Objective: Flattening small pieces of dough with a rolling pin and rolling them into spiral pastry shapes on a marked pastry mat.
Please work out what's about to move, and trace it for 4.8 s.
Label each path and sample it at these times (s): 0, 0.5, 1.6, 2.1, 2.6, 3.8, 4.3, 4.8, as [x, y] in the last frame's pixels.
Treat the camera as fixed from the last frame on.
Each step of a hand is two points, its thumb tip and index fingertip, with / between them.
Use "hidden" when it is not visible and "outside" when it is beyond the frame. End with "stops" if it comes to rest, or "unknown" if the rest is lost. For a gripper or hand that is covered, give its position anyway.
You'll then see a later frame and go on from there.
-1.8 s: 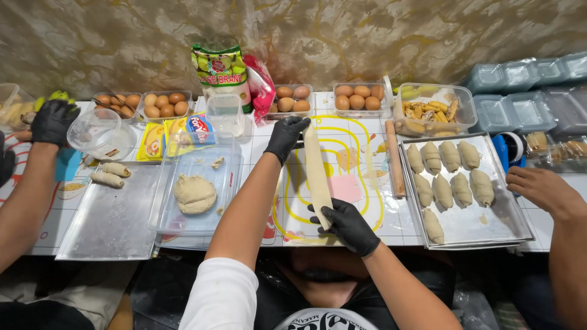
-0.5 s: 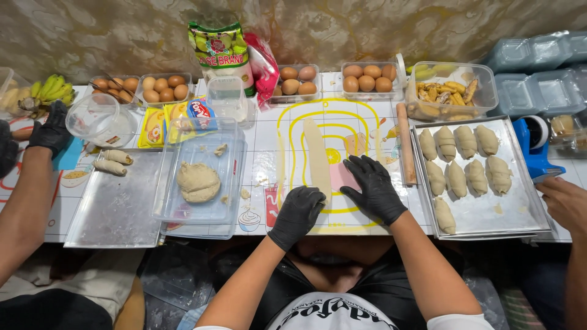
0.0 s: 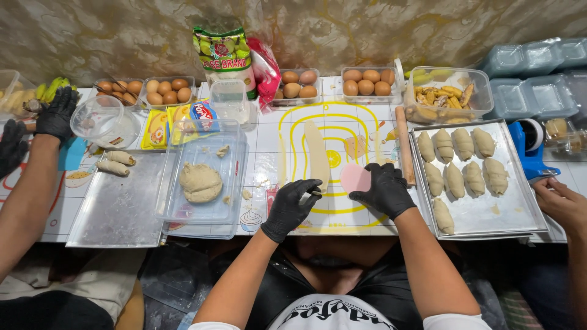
long dough strip: [316, 159] [317, 156] [328, 174] [324, 167] [323, 165] [326, 169] stops
pink dough scraper: [356, 178] [362, 168] [371, 140] stops
yellow banana piece: hidden hidden hidden hidden hidden [326, 107] [309, 103] [299, 105]
left hand: [320, 196]/[322, 184] [320, 185]/[323, 183] [319, 122]/[317, 119] [316, 112]/[313, 109] [314, 110]/[315, 112] [307, 102]/[317, 107] [313, 106]/[314, 104] [303, 105]/[303, 102]
right hand: [352, 196]/[369, 169] [361, 183]/[376, 162] [333, 194]/[323, 196] [347, 226]/[331, 232] [429, 80]/[426, 74] [314, 112]/[319, 101] [318, 115]/[324, 102] [316, 124]/[315, 119]

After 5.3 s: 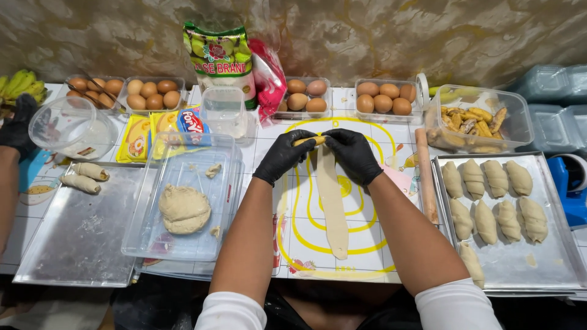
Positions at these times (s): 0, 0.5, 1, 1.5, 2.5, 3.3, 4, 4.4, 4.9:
yellow banana piece: [309, 140] [312, 147] [315, 148] [315, 147] [317, 146] [314, 147] [319, 148] stops
left hand: [316, 142]/[315, 137] [323, 152]/[320, 138] [330, 153]/[328, 136] [332, 149]/[329, 134] [323, 148]/[319, 149] [324, 152]/[320, 140] [323, 151]/[322, 145] [327, 156]/[329, 144] [326, 154]/[324, 144]
right hand: [325, 140]/[324, 136] [325, 143]/[324, 136] [324, 143]/[322, 136] [319, 154]/[318, 140] [322, 149]/[323, 132] [322, 155]/[321, 139] [332, 138]/[328, 135] [338, 134]/[335, 132] [335, 137]/[330, 133]

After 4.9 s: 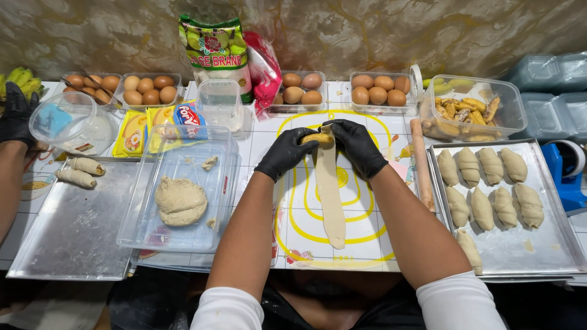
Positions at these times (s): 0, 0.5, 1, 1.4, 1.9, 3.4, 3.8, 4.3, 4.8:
long dough strip: [329, 189] [329, 190] [329, 190] [329, 190] [330, 192] [333, 164] [331, 159] stops
left hand: [321, 142]/[319, 134] [321, 138]/[318, 133] [324, 140]/[319, 134] [320, 138]/[315, 134] [319, 134]/[314, 135] [332, 139]/[325, 135] [327, 136]/[319, 125] [330, 135]/[324, 129] [325, 134]/[319, 115]
right hand: [329, 125]/[324, 122] [324, 134]/[319, 126] [321, 143]/[320, 128] [323, 148]/[320, 129] [323, 144]/[321, 131] [324, 132]/[333, 111] [323, 127]/[326, 120] stops

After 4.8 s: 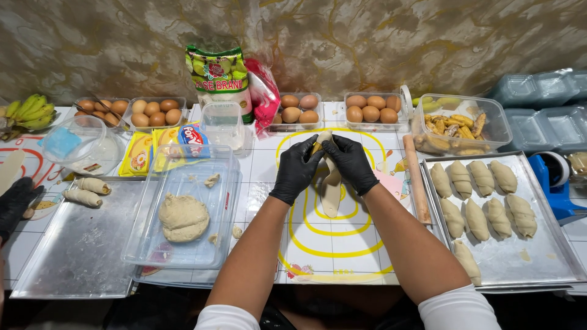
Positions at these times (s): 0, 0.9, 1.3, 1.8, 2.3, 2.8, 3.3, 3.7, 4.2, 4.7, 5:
long dough strip: [330, 172] [327, 167] [327, 169] [331, 165] [327, 148] [324, 152] [319, 149] [317, 148] [321, 144] stops
right hand: [323, 144]/[323, 138] [325, 139]/[327, 131] [324, 141]/[325, 130] [324, 144]/[332, 124] [324, 142]/[329, 135] [328, 141]/[328, 137] [321, 148]/[323, 141] [322, 150]/[323, 139] [321, 147]/[326, 139] [319, 144]/[323, 139] [317, 147]/[320, 139]

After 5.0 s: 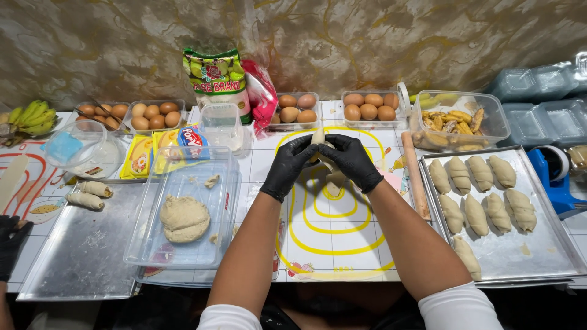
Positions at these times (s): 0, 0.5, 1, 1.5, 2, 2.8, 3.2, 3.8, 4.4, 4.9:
long dough strip: [319, 142] [313, 140] [311, 141] [305, 137] [317, 137] [321, 143] [318, 145] [321, 149] [321, 152] [319, 155]
left hand: [320, 143]/[316, 134] [323, 146]/[316, 136] [316, 142]/[304, 128] [314, 140]/[301, 125] [319, 141]/[306, 122] [312, 136]/[316, 135] [305, 138]/[315, 144] [315, 141]/[319, 148] [323, 146]/[323, 151] [319, 143]/[324, 163]
right hand: [314, 146]/[317, 137] [318, 147]/[318, 145] [316, 152]/[320, 140] [321, 143]/[317, 128] [323, 141]/[323, 137] [320, 141]/[324, 138] [324, 139]/[325, 127] [319, 147]/[318, 136] [323, 141]/[319, 138] [325, 134]/[321, 134]

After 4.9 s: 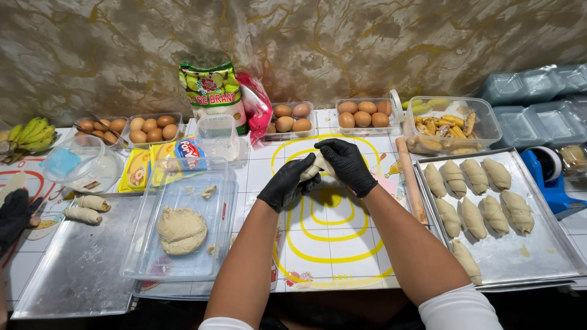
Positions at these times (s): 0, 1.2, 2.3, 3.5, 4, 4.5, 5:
left hand: [315, 153]/[320, 173] [320, 158]/[322, 169] [330, 159]/[330, 160] [312, 148]/[315, 157] [309, 149]/[313, 150] [309, 150]/[312, 155] [317, 149]/[320, 156]
right hand: [320, 145]/[317, 144] [324, 143]/[323, 154] [332, 137]/[330, 148] [317, 151]/[318, 142] [314, 153]/[317, 145] [320, 146]/[320, 142] [318, 148]/[320, 143]

